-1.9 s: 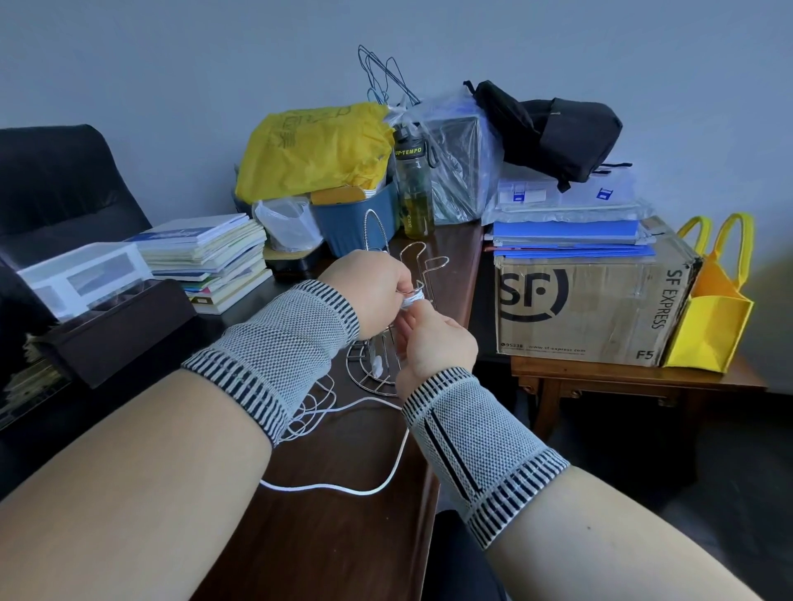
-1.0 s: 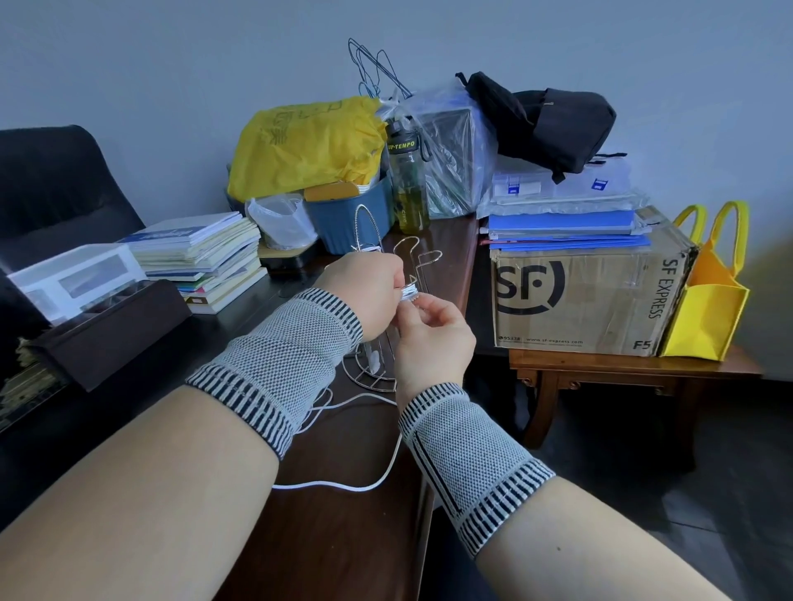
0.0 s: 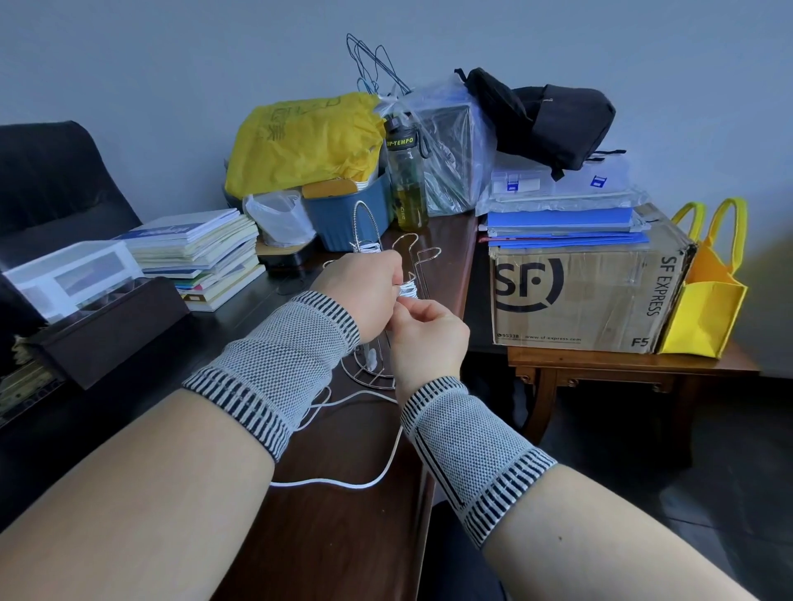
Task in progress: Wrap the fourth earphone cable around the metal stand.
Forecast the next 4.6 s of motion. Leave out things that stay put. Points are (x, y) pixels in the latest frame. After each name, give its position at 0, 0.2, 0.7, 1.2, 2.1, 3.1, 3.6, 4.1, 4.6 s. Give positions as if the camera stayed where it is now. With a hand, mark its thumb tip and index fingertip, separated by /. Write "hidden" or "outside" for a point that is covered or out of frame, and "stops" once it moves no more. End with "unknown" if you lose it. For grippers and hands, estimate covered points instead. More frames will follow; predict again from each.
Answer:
metal wire stand: (375, 344) (375, 344) (375, 344) (375, 344) (375, 344) (375, 344) (375, 344) (401, 320) (390, 322)
white wired earphones: (408, 290) (407, 289) (402, 290) (401, 292) (403, 289) (404, 291) (407, 293) (404, 296) (394, 301)
left hand: (390, 278)/(393, 281) (390, 280)/(394, 286) (394, 292)/(395, 289) (399, 293)/(393, 285) (399, 284)/(393, 277) (399, 284)/(394, 278) (396, 281)/(390, 280) (395, 280)/(389, 250) (366, 292)/(379, 320)
right hand: (383, 305)/(382, 306) (390, 304)/(387, 303) (402, 296)/(399, 295) (407, 292)/(403, 292) (408, 289)/(412, 284) (407, 294)/(411, 288) (420, 282)/(416, 281) (402, 268)/(402, 286) (401, 273)/(404, 298)

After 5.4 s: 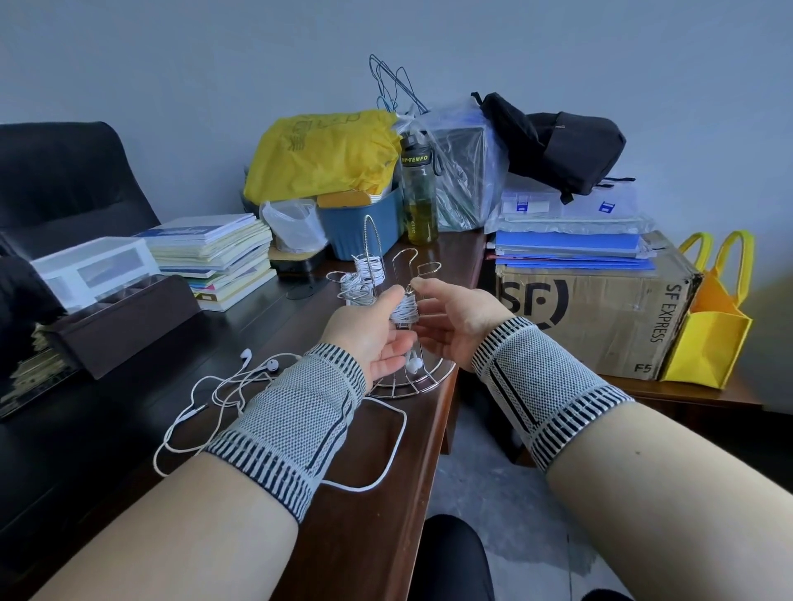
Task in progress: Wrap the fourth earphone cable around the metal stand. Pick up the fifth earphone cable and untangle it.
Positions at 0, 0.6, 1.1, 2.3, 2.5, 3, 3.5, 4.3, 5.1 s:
metal wire stand: (399, 332) (398, 327) (398, 327) (398, 327) (398, 327) (374, 312) (384, 296) (390, 296) (394, 293)
white wired earphones: (404, 310) (404, 303) (406, 298) (401, 296) (358, 275) stops
left hand: (402, 284)/(400, 319) (398, 286)/(396, 301) (399, 285)/(394, 302) (377, 289)/(390, 308) (374, 318)/(384, 326) (352, 326)/(361, 320) (350, 348)/(352, 339) (355, 358)/(372, 350) (359, 363)/(375, 347)
right hand: (408, 285)/(408, 313) (406, 287)/(409, 296) (408, 286)/(410, 289) (422, 281)/(414, 298) (437, 319)/(426, 314) (393, 370)/(413, 339) (381, 356)/(409, 333) (405, 353)/(409, 334) (397, 354)/(396, 353)

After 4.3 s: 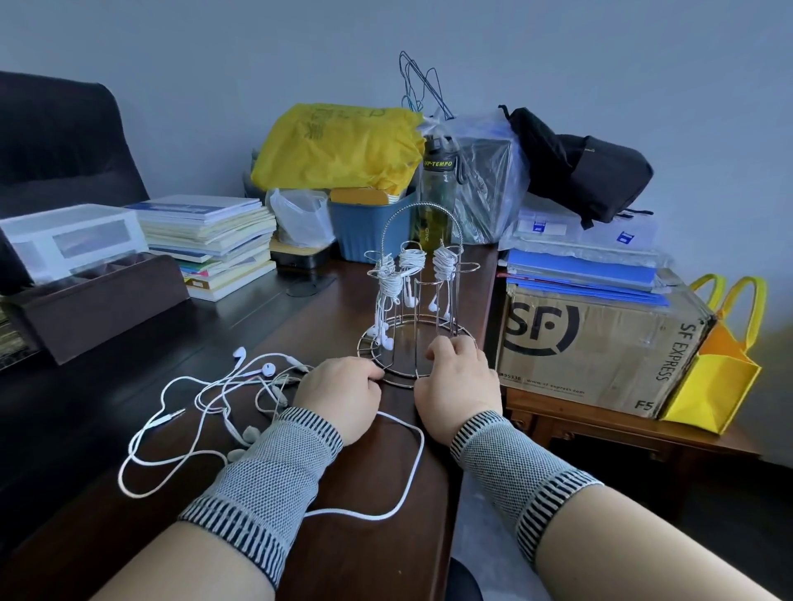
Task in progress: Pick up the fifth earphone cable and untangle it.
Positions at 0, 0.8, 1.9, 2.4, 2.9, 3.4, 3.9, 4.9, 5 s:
metal wire stand: (416, 306) (420, 303) (402, 316) stops
white wired earphones: (235, 419) (235, 419) (235, 419) (254, 457) (269, 452) (254, 421) (270, 414) (277, 435) (274, 428)
left hand: (367, 371)/(385, 363) (371, 376)/(388, 359) (243, 386)/(245, 399) (275, 453)/(267, 443) (283, 452)/(286, 448) (278, 367)/(273, 388) (290, 354)/(286, 354) (291, 349)/(287, 344) (275, 338)/(270, 336)
right hand: (424, 371)/(428, 350) (414, 371)/(411, 369) (339, 407)/(341, 399) (346, 392)/(355, 408) (364, 373)/(375, 393) (370, 371)/(378, 398) (376, 367)/(373, 373) (330, 424)/(327, 427) (342, 435)/(334, 436)

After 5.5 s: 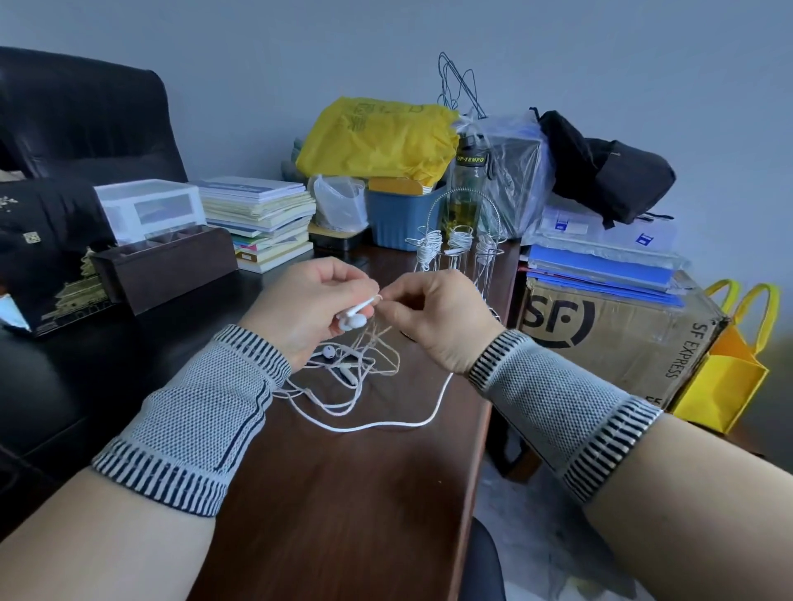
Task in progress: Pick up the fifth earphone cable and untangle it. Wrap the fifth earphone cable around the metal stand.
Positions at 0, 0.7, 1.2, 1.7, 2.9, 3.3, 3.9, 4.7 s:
white wired earphones: (364, 325) (414, 293) (415, 300) (406, 304) (386, 315) (378, 304) (421, 235) (447, 257)
left hand: (374, 291)/(371, 289) (361, 303)/(365, 318) (341, 306)/(354, 311) (343, 303)/(339, 322) (311, 285)/(322, 312) (327, 219)/(339, 233) (373, 139)/(387, 154) (443, 303)/(418, 298)
right hand: (375, 308)/(373, 306) (489, 239)/(468, 247) (514, 246)/(492, 256) (501, 301)/(489, 305) (460, 342)/(462, 350) (420, 348)/(448, 367) (432, 264)/(439, 283) (448, 218)/(451, 222)

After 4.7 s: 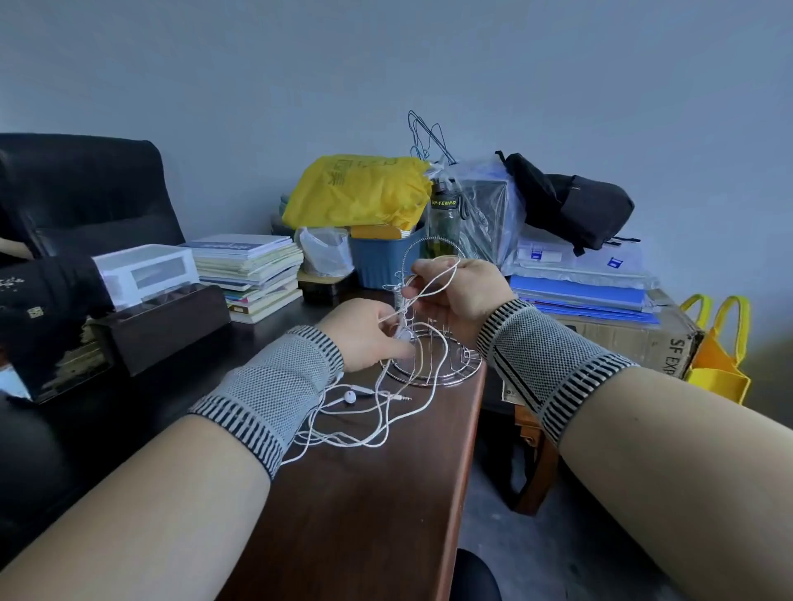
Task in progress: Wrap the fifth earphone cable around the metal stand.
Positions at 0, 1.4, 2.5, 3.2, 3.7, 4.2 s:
white wired earphones: (416, 304) (449, 309) (416, 265) (394, 262) (393, 345) (381, 352)
left hand: (416, 346)/(394, 343) (415, 292)/(421, 312) (375, 266)/(375, 271) (367, 265)/(365, 268) (429, 271)/(425, 288) (405, 283)/(398, 296)
right hand: (413, 270)/(415, 274) (455, 247)/(452, 252) (492, 280)/(499, 279) (474, 261)/(475, 256) (476, 248)/(479, 252) (461, 259)/(468, 270)

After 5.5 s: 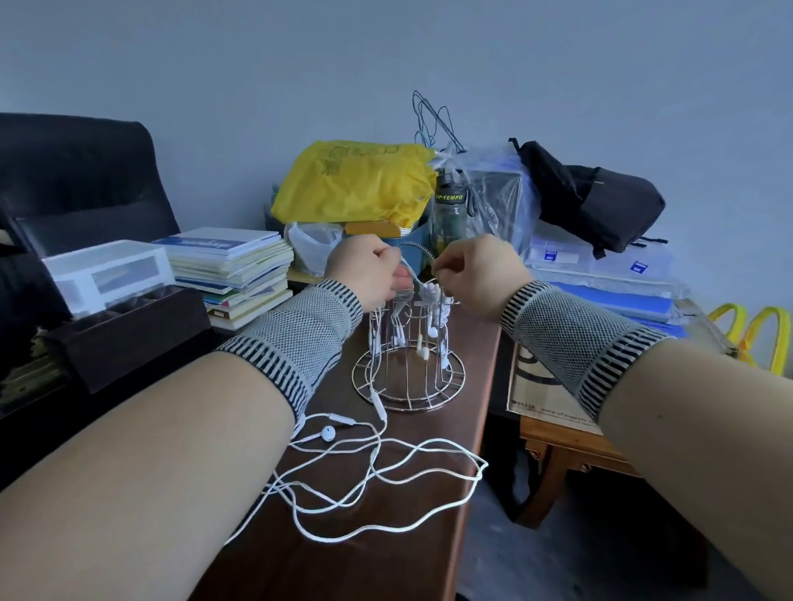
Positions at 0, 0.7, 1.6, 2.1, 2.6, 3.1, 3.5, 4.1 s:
white wired earphones: (374, 353) (367, 339) (379, 372) (368, 379) (371, 386) (386, 329) (427, 385) (396, 396)
left hand: (392, 249)/(400, 262) (381, 218)/(393, 224) (407, 296)/(401, 317) (397, 314)/(398, 330) (405, 331)/(398, 357) (353, 308)/(347, 328) (414, 394)/(396, 412) (375, 386)/(361, 402)
right hand: (445, 264)/(436, 267) (444, 274)/(434, 274) (446, 279)/(445, 300) (449, 280)/(443, 289) (412, 324)/(407, 341) (445, 358)/(441, 369) (453, 364)/(456, 360) (436, 389)/(466, 429)

